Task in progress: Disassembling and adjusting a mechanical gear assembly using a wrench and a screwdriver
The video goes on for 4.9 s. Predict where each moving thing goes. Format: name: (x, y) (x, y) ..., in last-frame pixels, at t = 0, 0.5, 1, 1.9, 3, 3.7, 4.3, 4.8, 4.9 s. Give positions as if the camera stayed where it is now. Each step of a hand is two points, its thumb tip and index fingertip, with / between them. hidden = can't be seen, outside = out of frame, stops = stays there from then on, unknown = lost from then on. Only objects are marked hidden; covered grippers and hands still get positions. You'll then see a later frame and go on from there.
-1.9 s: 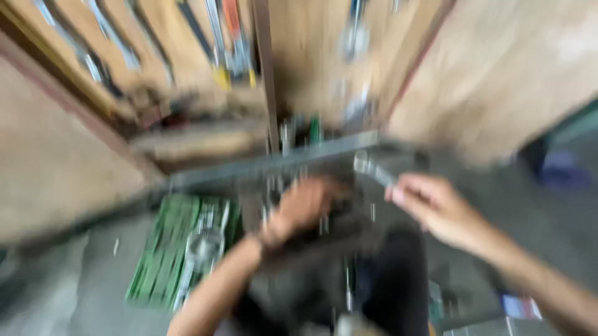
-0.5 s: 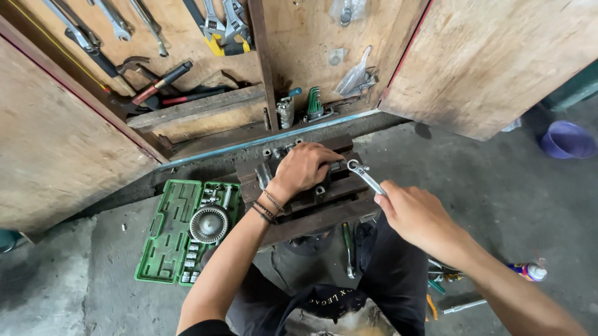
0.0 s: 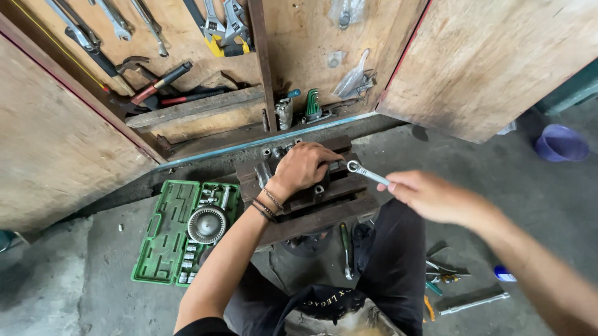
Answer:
silver combination wrench: (378, 178) (373, 153) hidden hidden (359, 147) (359, 176) (359, 201) (349, 185) (350, 181)
socket with sliding bar handle: (340, 166) (340, 166) (351, 163) hidden (349, 188) (335, 184) (337, 194) stops
left hand: (326, 168)/(339, 158) (324, 167)/(336, 158) (331, 160)/(330, 156) (332, 162)/(319, 147) (301, 135)/(302, 140) (298, 141)/(301, 143) stops
right hand: (392, 182)/(386, 193) (380, 151)/(386, 161) (347, 132)/(359, 137) (347, 141)/(352, 132) (371, 170)/(376, 177) (367, 196)/(368, 213) (390, 200)/(388, 213) (359, 181)/(374, 175) (361, 178)/(374, 170)

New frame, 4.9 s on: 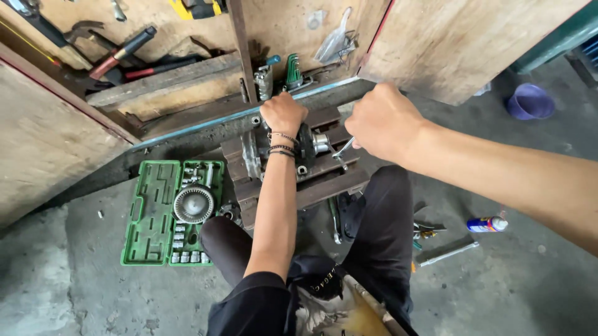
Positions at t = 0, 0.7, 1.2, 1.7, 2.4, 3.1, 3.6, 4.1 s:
silver combination wrench: (348, 146) (359, 145) (366, 145) (358, 138) hidden hidden hidden (359, 143)
socket with sliding bar handle: (335, 154) (336, 132) (354, 144) (351, 141) (354, 147) (348, 144) (345, 136) (347, 141)
left hand: (289, 108)/(288, 109) (327, 155)/(318, 121) (329, 147)/(315, 124) (325, 143)/(312, 120) (319, 132)/(310, 119) (312, 129)/(313, 123) (315, 129)/(311, 121) (318, 127)/(310, 119)
right hand: (358, 142)/(371, 132) (357, 110)/(361, 111) (386, 127)/(389, 128) (358, 124)/(380, 128) (361, 134)/(378, 144) (363, 137)/(369, 143) (363, 150)/(372, 152) (369, 127)/(373, 125)

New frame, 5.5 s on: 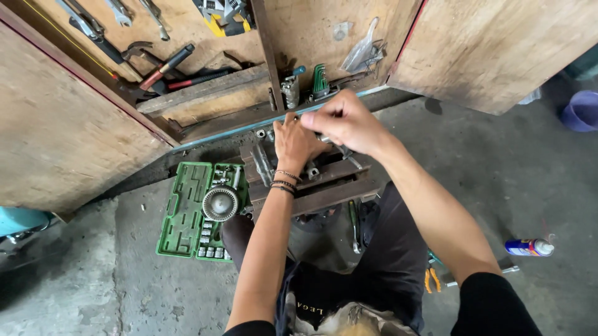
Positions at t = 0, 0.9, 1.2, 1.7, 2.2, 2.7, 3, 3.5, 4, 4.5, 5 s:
silver combination wrench: (343, 149) (346, 162) (349, 165) (356, 153) (344, 171) (358, 185) (356, 188) (366, 186) (352, 167) (332, 156) (336, 143)
socket with sliding bar handle: (346, 153) (343, 168) (346, 170) (333, 157) (333, 158) (336, 166) (335, 168) (334, 168) (341, 177) stops
left hand: (322, 140)/(313, 131) (331, 148)/(322, 120) (319, 128)/(306, 123) (307, 125)/(288, 128) (302, 122)/(291, 126) (303, 123)/(286, 126) (300, 124)/(285, 127) (300, 119)/(280, 120) (305, 130)/(282, 129) (304, 123)/(284, 127) (307, 126)/(288, 127)
right hand: (304, 118)/(337, 140) (335, 125)/(338, 138) (339, 124)/(345, 151) (329, 146)/(336, 166) (319, 162)/(335, 183) (336, 175)/(347, 195) (334, 181)/(347, 198) (350, 184)/(349, 188) (342, 137)/(368, 151) (300, 120)/(323, 134) (322, 98)/(322, 118)

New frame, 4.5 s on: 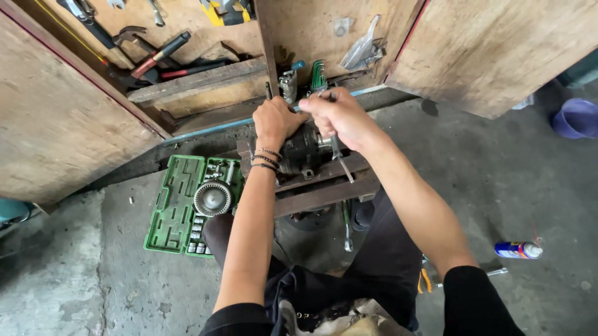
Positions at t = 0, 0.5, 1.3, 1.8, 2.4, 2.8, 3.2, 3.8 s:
silver combination wrench: (335, 140) (339, 128) (370, 126) (360, 136) (343, 137) (340, 146) (343, 134) (341, 130)
left hand: (305, 110)/(284, 115) (308, 114)/(288, 115) (307, 113)/(288, 113) (301, 111)/(285, 114) (305, 111)/(288, 112) (305, 109)/(285, 110) (307, 109)/(284, 110) (300, 111)/(291, 103)
right hand: (303, 102)/(326, 117) (326, 81)/(325, 101) (381, 84)/(367, 101) (379, 117)/(366, 126) (336, 99)/(339, 125) (340, 102)/(350, 132) (333, 70)/(346, 109) (308, 129)/(338, 155)

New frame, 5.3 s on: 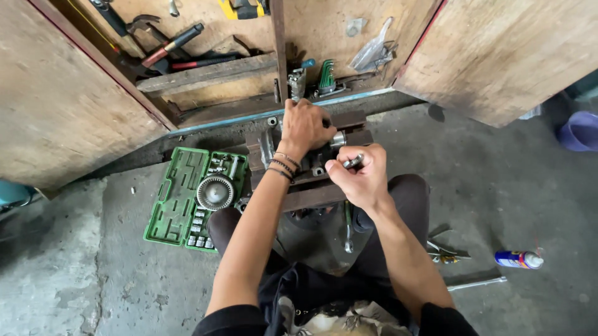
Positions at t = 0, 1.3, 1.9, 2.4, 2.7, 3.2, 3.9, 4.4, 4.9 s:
silver combination wrench: (353, 161) (371, 156) (365, 168) (361, 175) (359, 179) hidden hidden (360, 186) hidden
socket with sliding bar handle: (342, 146) (354, 166) (343, 145) (340, 149) (352, 166) (344, 148) (344, 150) (350, 167) (336, 144)
left hand: (331, 126)/(326, 127) (331, 131)/(323, 127) (341, 131)/(326, 126) (327, 142)/(326, 133) (333, 139)/(326, 133) (329, 136)/(326, 133) (330, 137)/(326, 133) (327, 137)/(324, 134) (334, 152)/(337, 119)
right hand: (329, 164)/(350, 181) (371, 162)/(403, 170) (363, 178)/(380, 167) (363, 178)/(368, 169) (376, 166)/(387, 169) (370, 151)/(376, 160) (367, 172)/(369, 175) (381, 177)/(382, 184) (368, 156)/(372, 162)

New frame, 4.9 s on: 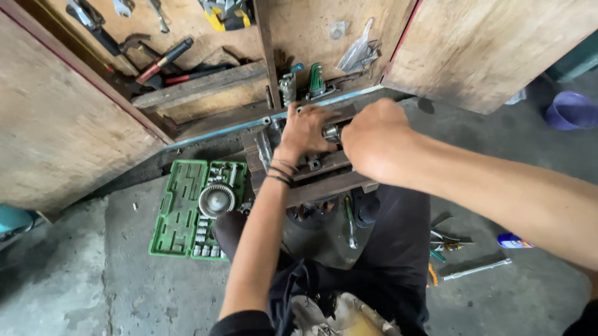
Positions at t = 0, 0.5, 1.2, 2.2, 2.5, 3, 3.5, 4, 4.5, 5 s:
socket with sliding bar handle: (337, 136) (337, 139) (338, 134) (353, 156) (358, 163) (357, 156) (359, 157) (358, 156) (357, 160) (357, 152)
left hand: (336, 147)/(336, 115) (335, 125)/(314, 120) (312, 114)/(310, 110) (346, 137)/(346, 134) (348, 140)/(335, 138) (349, 153)/(336, 144) (354, 152)/(341, 141) (351, 153)/(343, 138) (348, 151)/(336, 135) (347, 148)/(338, 134)
right hand: (369, 145)/(373, 150) (367, 136)/(372, 142) (367, 151)/(367, 151) (359, 141)/(360, 144) (356, 131)/(364, 133) (365, 122)/(369, 122) (360, 122)/(363, 121) (357, 118)/(360, 120) (352, 127)/(354, 124) (346, 116)/(352, 116)

